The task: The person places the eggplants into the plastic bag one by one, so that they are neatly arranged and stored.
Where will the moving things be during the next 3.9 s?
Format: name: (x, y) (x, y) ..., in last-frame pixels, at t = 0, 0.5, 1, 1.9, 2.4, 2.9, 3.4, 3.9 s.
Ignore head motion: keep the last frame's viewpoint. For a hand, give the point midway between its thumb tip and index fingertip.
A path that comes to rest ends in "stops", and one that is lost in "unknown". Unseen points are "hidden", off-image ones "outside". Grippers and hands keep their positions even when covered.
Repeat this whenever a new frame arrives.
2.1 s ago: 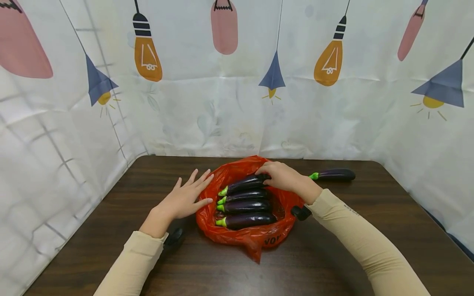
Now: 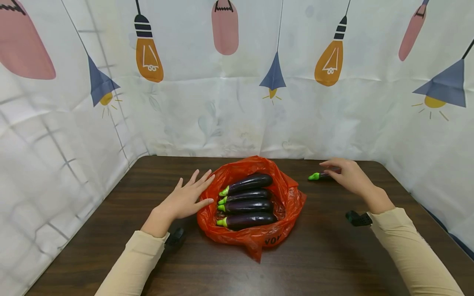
right hand: (319, 169) (329, 171) (334, 172) (340, 174) (339, 175) (339, 175) (341, 174) (335, 172)

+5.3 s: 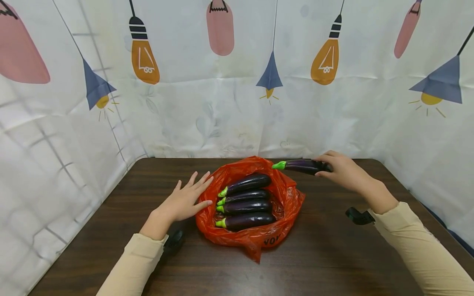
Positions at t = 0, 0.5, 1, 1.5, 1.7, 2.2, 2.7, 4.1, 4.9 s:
dark purple eggplant with green stem: (302, 166) (286, 172) (266, 181) (252, 188) (250, 190) (247, 194) stops
right hand: (309, 168) (293, 174) (273, 183) (261, 189) (258, 191) (254, 195) stops

